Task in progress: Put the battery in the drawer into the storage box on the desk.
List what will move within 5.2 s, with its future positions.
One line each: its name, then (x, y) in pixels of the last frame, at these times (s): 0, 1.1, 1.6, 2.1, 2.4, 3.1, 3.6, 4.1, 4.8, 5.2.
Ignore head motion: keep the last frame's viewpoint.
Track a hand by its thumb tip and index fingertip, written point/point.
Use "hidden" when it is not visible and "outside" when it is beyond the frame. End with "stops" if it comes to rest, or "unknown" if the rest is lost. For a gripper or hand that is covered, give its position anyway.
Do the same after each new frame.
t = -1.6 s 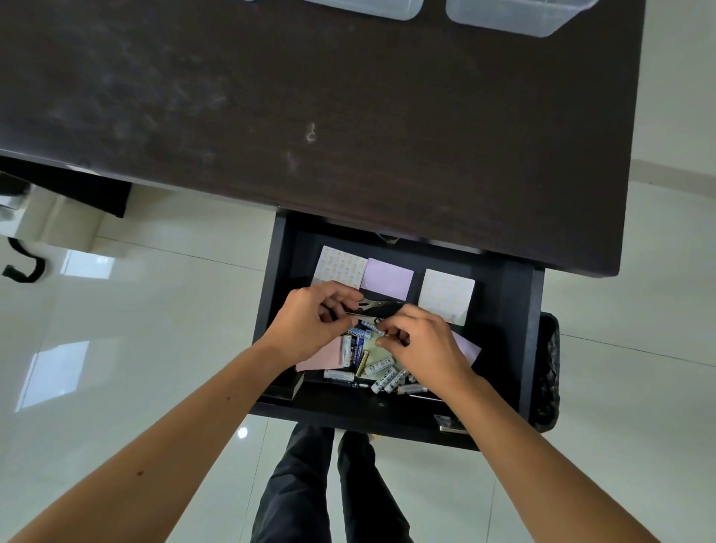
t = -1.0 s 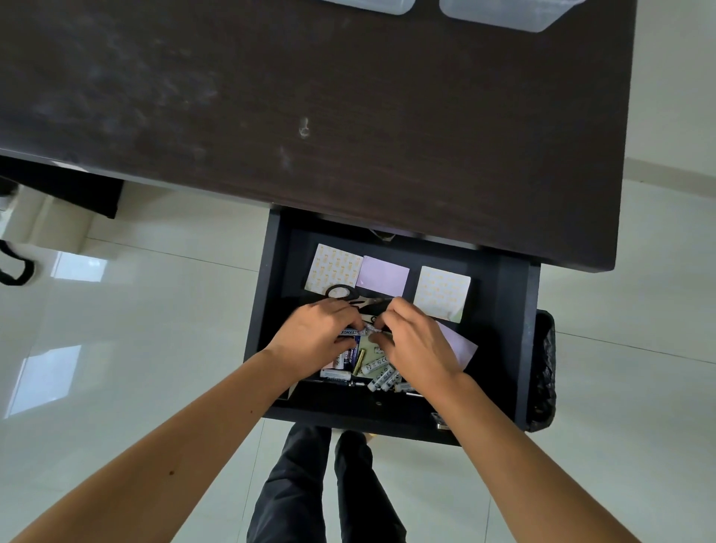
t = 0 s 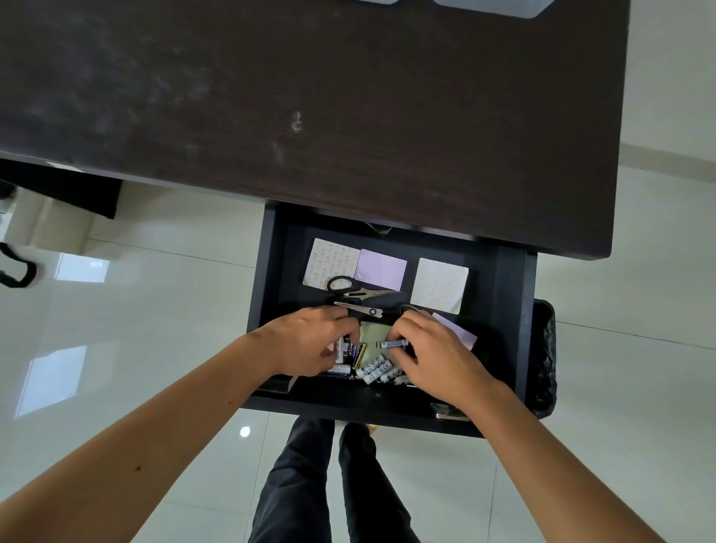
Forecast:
handful of batteries: (345, 347) (345, 346) (348, 350) (349, 349) (350, 351) (352, 337) (347, 330) (338, 326) (331, 322) (334, 329)
handful of batteries: (384, 363) (374, 368) (377, 369) (384, 370) (401, 365) (420, 350) (433, 357) (423, 367) (427, 360) (435, 356)
left hand: (337, 351)/(359, 334) (349, 344)/(360, 330) (344, 338)/(357, 335) (359, 356)/(381, 326) (365, 356)/(387, 329) (365, 348)/(360, 338) (367, 344)/(382, 324) (367, 339)/(359, 337) (347, 336)/(345, 324) (359, 336)/(359, 332)
right hand: (393, 347)/(394, 344) (377, 370)/(362, 354) (381, 376)/(372, 359) (389, 378)/(378, 371) (395, 375)/(382, 359) (408, 368)/(390, 348) (416, 364)/(404, 368) (407, 386)/(406, 379) (406, 374)/(406, 368) (412, 377)/(418, 366)

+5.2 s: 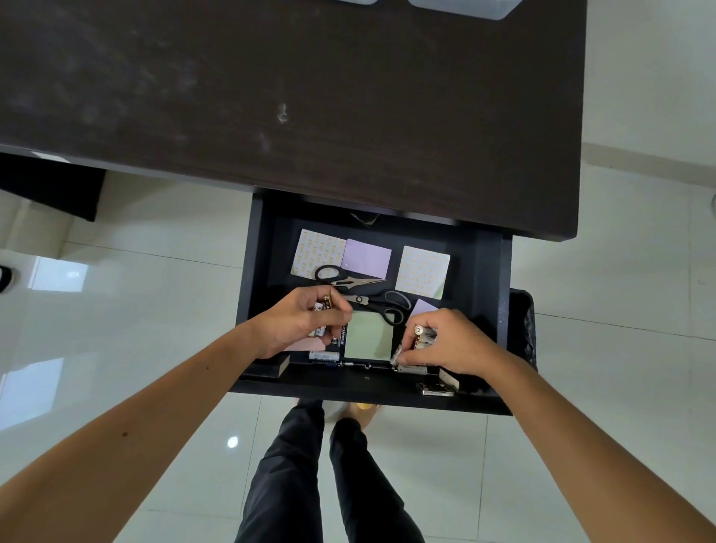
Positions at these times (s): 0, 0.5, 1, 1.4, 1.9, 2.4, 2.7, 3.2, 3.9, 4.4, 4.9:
handful of batteries: (322, 316) (319, 323) (319, 316) (315, 310) (325, 324) (331, 325) (328, 319) (338, 321) (337, 291) (337, 289) (331, 289)
handful of batteries: (421, 339) (416, 350) (422, 337) (420, 339) (421, 340) (421, 339) (421, 341) (423, 341) (423, 350) stops
left hand: (347, 321)/(347, 318) (347, 333)/(344, 331) (338, 334)/(338, 323) (335, 318)/(345, 307) (343, 349)/(338, 311) (347, 348)/(340, 316) (350, 335)/(334, 322) (357, 328)/(343, 316) (344, 293)/(339, 312) (334, 283)/(336, 313) (327, 279)/(318, 312)
right hand: (399, 360)/(404, 349) (408, 355)/(407, 348) (404, 347)/(396, 344) (403, 354)/(390, 349) (402, 353)/(392, 347) (401, 350)/(391, 344) (402, 357)/(397, 352) (402, 358)/(397, 347) (407, 371)/(406, 365) (406, 370)/(400, 366) (404, 370)/(396, 363)

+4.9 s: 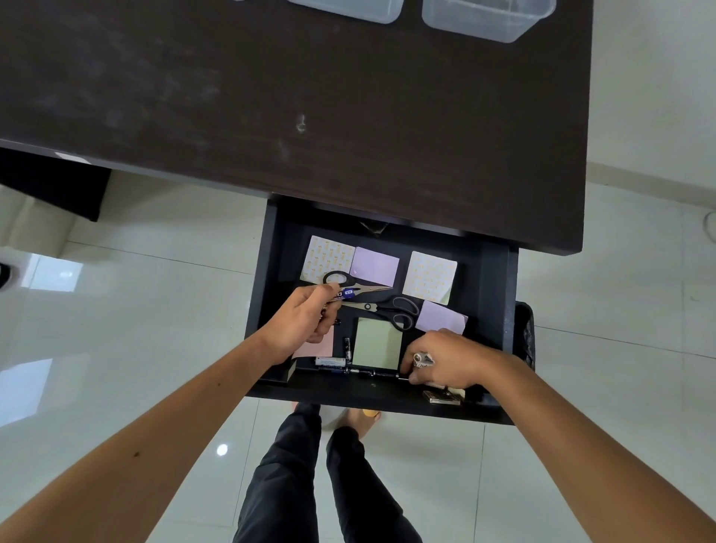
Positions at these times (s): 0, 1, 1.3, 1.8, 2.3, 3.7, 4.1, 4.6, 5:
handful of batteries: (341, 296) (307, 313) (303, 316) (316, 299) (348, 309) (334, 330) (349, 330) (330, 324) (327, 336)
handful of batteries: (423, 359) (364, 316) (353, 323) (388, 312) (420, 318) (414, 330) (413, 329) (434, 352) (435, 361)
left hand: (337, 286)/(329, 318) (323, 276)/(331, 293) (320, 283)/(329, 284) (342, 300)/(341, 293) (378, 313)/(374, 312) (365, 343)/(360, 343) (378, 348)/(376, 345) (355, 335)/(356, 333) (354, 353)/(354, 348)
right hand: (409, 378)/(401, 371) (340, 330)/(339, 316) (341, 328)/(333, 315) (367, 320)/(364, 309) (392, 328)/(396, 319) (386, 343)/(386, 331) (381, 341)/(384, 330) (416, 371)/(414, 364) (428, 381)/(422, 374)

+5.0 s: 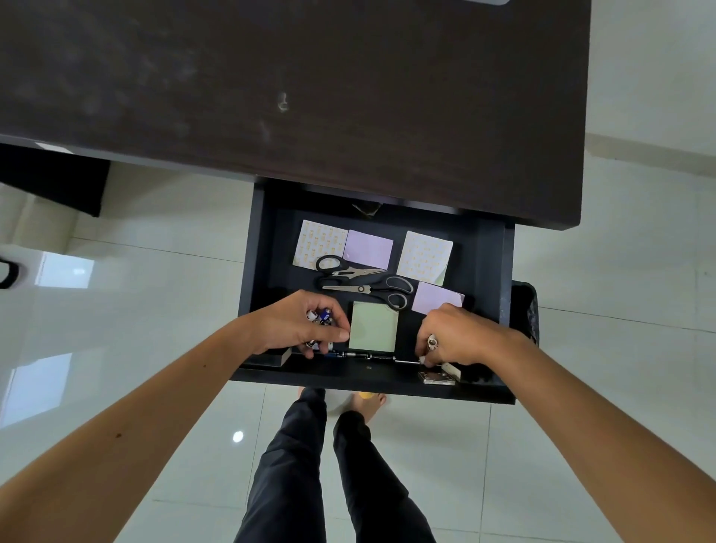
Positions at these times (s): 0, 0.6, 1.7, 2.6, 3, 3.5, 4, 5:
handful of batteries: (320, 320) (321, 328) (320, 334) (326, 334) (322, 335) (322, 336) (325, 340) (320, 327)
handful of batteries: (432, 343) (428, 343) (418, 340) (414, 343) (412, 346) (407, 345) (397, 343) (379, 344)
green sticky note pad: (374, 327) (374, 327) (374, 327) (374, 326) (370, 316) (363, 316) stops
left hand: (348, 337)/(348, 332) (335, 351)/(341, 342) (327, 350)/(328, 338) (339, 350)/(349, 338) (338, 354)/(329, 345) (326, 352)/(343, 341) (331, 350)/(336, 349) (338, 340)/(335, 335)
right hand: (425, 363)/(419, 356) (420, 362)/(421, 359) (394, 350)/(390, 350) (406, 353)/(388, 352) (405, 354)/(379, 345) (399, 354)/(379, 351) (379, 359)/(372, 348) (361, 359)/(357, 352)

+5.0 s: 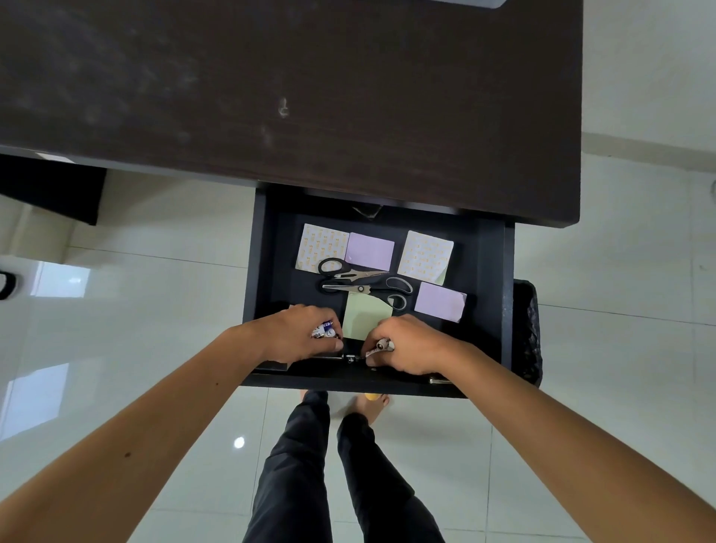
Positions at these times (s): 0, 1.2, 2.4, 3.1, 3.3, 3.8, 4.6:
handful of batteries: (324, 330) (330, 329) (339, 339) (329, 316) (321, 308) (256, 222) outside
handful of batteries: (384, 346) (400, 345) (407, 343) (404, 335) (399, 318) (360, 228) outside
left hand: (343, 343)/(339, 338) (345, 350)/(347, 341) (353, 358)/(350, 358) (355, 327)/(352, 326) (348, 321)/(347, 318) (282, 218)/(282, 223) outside
right hand: (366, 361)/(362, 354) (382, 366)/(377, 358) (389, 359)/(383, 352) (383, 351)/(376, 339) (374, 334)/(365, 324) (319, 236)/(310, 222) outside

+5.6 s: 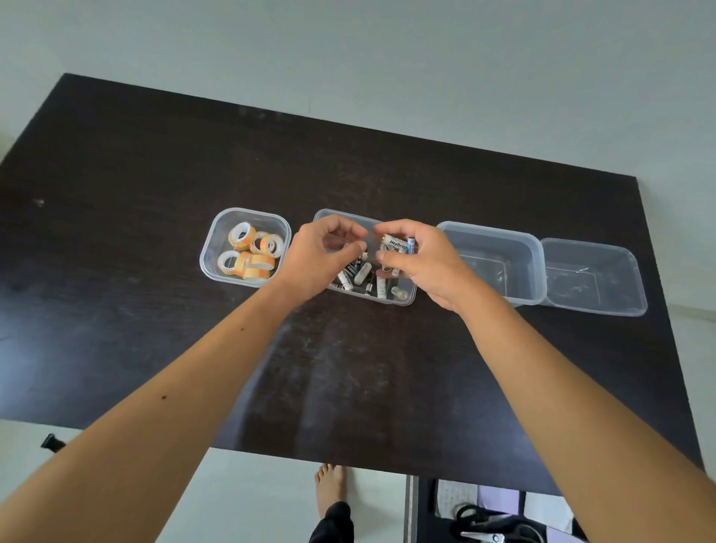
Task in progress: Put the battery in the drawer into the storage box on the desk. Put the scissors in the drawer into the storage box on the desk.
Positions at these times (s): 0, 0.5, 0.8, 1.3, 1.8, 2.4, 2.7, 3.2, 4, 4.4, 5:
handful of batteries: (395, 250) (379, 280) stops
small black scissors: (479, 518) (479, 518) (479, 518) (479, 518) (479, 518) (475, 520) (474, 518) (476, 523) (483, 535) (481, 414) (484, 272)
large black-and-grey scissors: (506, 536) (506, 536) (506, 536) (506, 536) (506, 536) (507, 540) (505, 539) outside outside (573, 462) (553, 341)
left hand: (361, 246)/(362, 239) (359, 246)/(359, 237) (370, 263)/(370, 252) (464, 408)/(464, 391) outside/(509, 530) (478, 537)/(478, 495) (476, 533)/(479, 498) (481, 522)/(488, 511) (473, 518)/(485, 513) (465, 405)/(469, 396) (474, 251)/(485, 250)
right hand: (377, 256)/(372, 231) (389, 254)/(383, 231) (407, 271)/(401, 248) (510, 404)/(502, 376) (547, 538)/(539, 525) outside/(513, 518) outside/(513, 527) outside outside/(584, 532) (601, 459)/(595, 441) (578, 340)/(574, 325)

